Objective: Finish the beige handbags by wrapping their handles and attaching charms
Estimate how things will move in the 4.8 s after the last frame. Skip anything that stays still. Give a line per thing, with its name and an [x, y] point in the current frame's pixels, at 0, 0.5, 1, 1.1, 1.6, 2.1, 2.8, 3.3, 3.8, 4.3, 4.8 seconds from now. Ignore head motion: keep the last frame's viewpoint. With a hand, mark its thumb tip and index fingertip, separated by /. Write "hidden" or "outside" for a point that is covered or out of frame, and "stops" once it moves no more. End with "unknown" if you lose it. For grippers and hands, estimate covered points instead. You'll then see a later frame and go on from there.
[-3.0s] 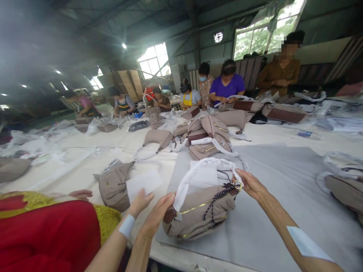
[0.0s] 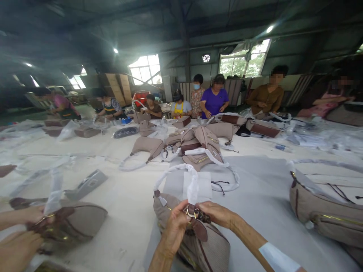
beige handbag with leopard charm: [192, 234] [178, 222] [173, 206] [173, 205] [182, 208] [190, 219] [190, 243] [184, 235] [183, 230] stops
left hand: [193, 216]/[194, 200] [189, 216]/[196, 201] [193, 209]/[198, 200] [198, 213]/[199, 202] [200, 200]/[202, 204] [203, 203]/[203, 197] [205, 242]/[202, 240] [197, 230]/[188, 227] [198, 231]/[195, 234] [198, 226]/[197, 233] [198, 223]/[202, 221]
right hand: [199, 206]/[194, 214] [192, 197]/[192, 201] [189, 173]/[193, 177] [188, 171]/[192, 174] [189, 170]/[193, 172] [209, 206]/[205, 208] [201, 215]/[196, 226] [182, 202]/[181, 209] [185, 198]/[183, 205] [199, 206]/[196, 209] [206, 232]/[204, 238]

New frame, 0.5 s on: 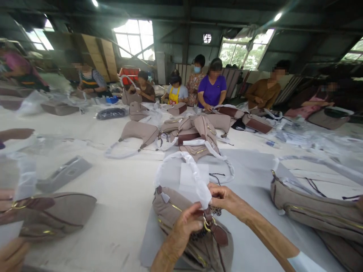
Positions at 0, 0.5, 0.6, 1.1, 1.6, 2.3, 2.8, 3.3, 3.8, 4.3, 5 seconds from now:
beige handbag with leopard charm: [192, 230] [181, 208] [181, 207] [193, 213] [202, 224] [205, 252] [197, 244] [195, 238] [197, 239] [194, 240] [192, 243]
left hand: [205, 224]/[209, 204] [206, 213]/[209, 202] [210, 216]/[210, 204] [213, 203]/[214, 206] [218, 207]/[214, 197] [222, 252]/[217, 247] [212, 238]/[200, 234] [213, 238]/[206, 239] [212, 232]/[209, 238] [213, 229]/[214, 225] [216, 239]/[213, 232]
right hand: [208, 202]/[206, 204] [200, 172]/[203, 175] [198, 168]/[201, 171] [199, 167]/[202, 169] [222, 208]/[214, 208] [215, 220]/[207, 230] [193, 205]/[189, 211] [196, 200]/[191, 206] [211, 208]/[205, 211] [220, 238]/[214, 240] [216, 229]/[206, 227]

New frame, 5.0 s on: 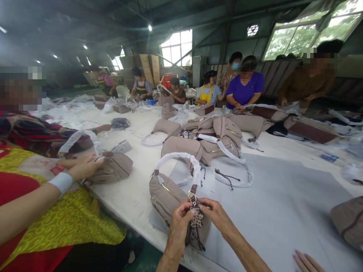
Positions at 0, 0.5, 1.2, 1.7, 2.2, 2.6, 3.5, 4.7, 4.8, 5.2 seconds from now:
beige handbag with leopard charm: [177, 206] [179, 207] [181, 204] [181, 203] [181, 202] [181, 201] [177, 199] [180, 197] [180, 199] [186, 188]
left hand: [195, 209]/[196, 206] [192, 215]/[191, 216] [196, 213]/[196, 210] [198, 211]/[200, 208] [194, 212]/[197, 210] [198, 209]/[198, 208] [202, 206]/[203, 198] [202, 199]/[205, 201] [203, 200]/[205, 202] [217, 202]/[215, 204]
right hand: [199, 204]/[194, 203] [200, 203]/[197, 207] [203, 201]/[199, 204] [205, 198]/[202, 202] [206, 199]/[202, 201] [206, 198]/[202, 200] [204, 200]/[205, 209] [211, 199]/[207, 198] [210, 198]/[205, 202] [223, 195]/[217, 199]

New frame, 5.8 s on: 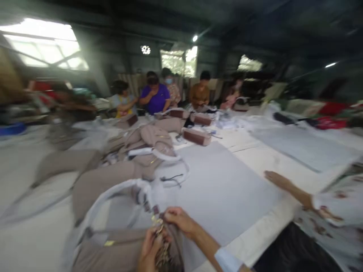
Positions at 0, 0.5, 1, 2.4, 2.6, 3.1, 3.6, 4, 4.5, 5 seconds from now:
beige handbag with leopard charm: [125, 249] [120, 260] [119, 256] [128, 247] [126, 251] [123, 257] [123, 251] [128, 252] [137, 245] [136, 241]
white wrapping paper sheet: [153, 198] [153, 198] [153, 198] [153, 198] [153, 198] [153, 198] [159, 198] [180, 202] [193, 204] [202, 199]
left hand: [161, 234]/[163, 233] [154, 235]/[156, 231] [153, 233]/[154, 229] [156, 218]/[159, 218] [156, 222]/[159, 217] [151, 230]/[157, 232] [150, 229]/[156, 231] [153, 225]/[157, 226] [161, 213]/[162, 215] [161, 206]/[163, 208]
right hand: [170, 207]/[168, 210] [161, 212]/[162, 220] [160, 211]/[161, 219] [158, 207]/[155, 211] [158, 208]/[154, 213] [157, 204]/[156, 210] [168, 191]/[171, 195] [192, 197]/[192, 198] [201, 198]/[199, 200] [205, 193]/[201, 190]

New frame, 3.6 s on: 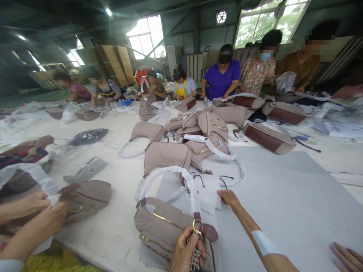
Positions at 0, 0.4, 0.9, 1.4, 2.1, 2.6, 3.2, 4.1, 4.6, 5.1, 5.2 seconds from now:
beige handbag with leopard charm: [172, 230] [175, 235] [183, 237] [183, 230] [182, 227] [183, 226] [178, 230] [168, 220] [167, 217] stops
white wrapping paper sheet: [205, 192] [228, 211] [247, 227] [270, 238] [247, 235] [241, 235] [237, 246] [232, 266] [227, 259] [225, 257] [223, 253]
left hand: [198, 231]/[201, 233] [201, 229]/[203, 229] [211, 221]/[210, 221] [212, 213]/[212, 214] [211, 209]/[210, 207] [212, 209]/[209, 206] [210, 212]/[211, 212] [204, 210]/[207, 208] [198, 207]/[204, 206] [203, 206]/[205, 208] [205, 205]/[207, 204]
right hand: [217, 191]/[219, 198] [247, 216]/[246, 216] [265, 230]/[258, 228] [281, 236]/[269, 223] [266, 232]/[253, 218] [262, 233]/[249, 225] [234, 226]/[241, 200] [215, 230]/[217, 237] [212, 217]/[210, 222] [213, 214]/[210, 213] [213, 212]/[209, 212]

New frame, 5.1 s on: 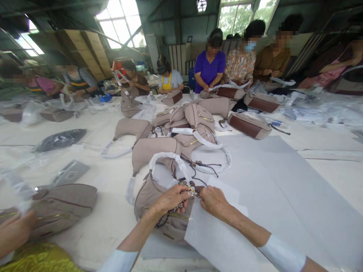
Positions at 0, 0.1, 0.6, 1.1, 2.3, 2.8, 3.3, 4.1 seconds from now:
white wrapping paper sheet: [217, 234] [214, 231] [216, 240] stops
left hand: [193, 193]/[196, 195] [196, 192]/[198, 191] [196, 201]/[197, 202] [190, 206]/[191, 203] [186, 206]/[188, 205] [186, 206]/[188, 207] [185, 203]/[187, 204] [183, 196]/[183, 194]
right hand: [204, 199]/[201, 199] [203, 198]/[201, 198] [200, 202]/[197, 203] [200, 206]/[200, 210] [191, 203]/[194, 200] [188, 189]/[191, 200] [189, 193]/[191, 199] [186, 189]/[188, 191]

